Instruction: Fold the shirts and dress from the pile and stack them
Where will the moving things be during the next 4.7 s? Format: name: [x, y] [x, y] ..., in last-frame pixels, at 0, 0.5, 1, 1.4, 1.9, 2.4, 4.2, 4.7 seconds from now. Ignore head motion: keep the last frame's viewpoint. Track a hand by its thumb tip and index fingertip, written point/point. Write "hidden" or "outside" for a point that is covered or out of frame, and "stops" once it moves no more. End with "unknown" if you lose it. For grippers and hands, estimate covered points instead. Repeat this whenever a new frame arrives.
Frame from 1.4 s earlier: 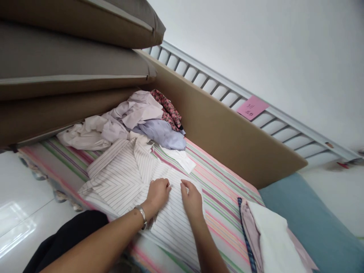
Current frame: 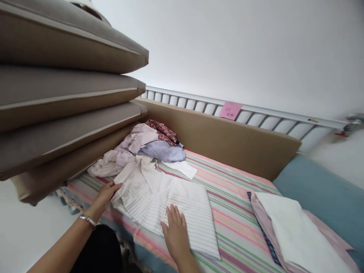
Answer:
white pinstriped shirt: [162, 201] [188, 205] [191, 208] [188, 213] [187, 213] [209, 233] [194, 235] [192, 234]
left hand: [124, 184]/[124, 183] [202, 223]/[202, 221] [210, 228]/[209, 227] [166, 193]/[163, 197] [172, 209]/[170, 207] outside [165, 225]/[160, 223] [169, 199]/[165, 202]
right hand: [163, 222]/[167, 208] [162, 223]/[162, 216] [172, 251]/[168, 231] [226, 250]/[222, 246] [209, 235]/[208, 231] unknown

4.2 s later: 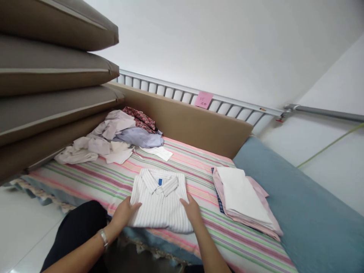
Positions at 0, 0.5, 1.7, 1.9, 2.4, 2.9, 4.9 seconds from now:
white pinstriped shirt: [160, 201] [159, 201] [160, 200] [160, 199] [163, 201] [165, 202] [223, 193]
left hand: [137, 199]/[134, 198] [142, 178]/[139, 181] [138, 176]/[140, 173] [141, 176]/[141, 169] [159, 195]/[158, 184] [158, 195]/[158, 184] [211, 160]/[208, 162]
right hand: [182, 199]/[182, 191] [188, 197]/[189, 194] [186, 187]/[187, 184] [194, 197]/[195, 194] [187, 226]/[189, 226] [191, 225]/[193, 236] [241, 197]/[236, 192]

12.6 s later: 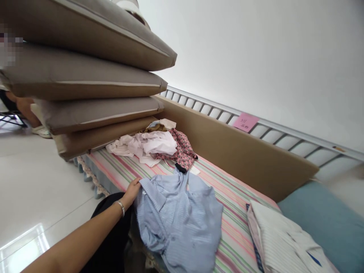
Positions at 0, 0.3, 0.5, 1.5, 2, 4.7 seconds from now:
light blue striped shirt: [181, 218] [182, 213] [180, 217] [212, 203] [264, 224] [215, 169]
left hand: [143, 183]/[145, 183] [147, 187]/[150, 187] [157, 192]/[161, 193] [183, 226]/[190, 212] unknown

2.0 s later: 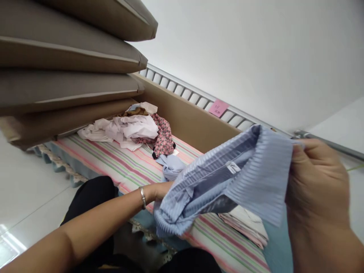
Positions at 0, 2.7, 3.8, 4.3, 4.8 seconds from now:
light blue striped shirt: [219, 180] [191, 147] [159, 183] [158, 190] hidden

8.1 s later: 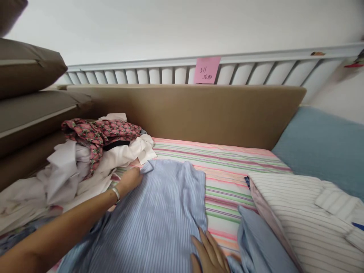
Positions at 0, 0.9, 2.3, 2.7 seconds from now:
light blue striped shirt: [156, 224] [164, 222] outside outside
left hand: [140, 173]/[137, 173] [198, 175]/[200, 167] outside outside

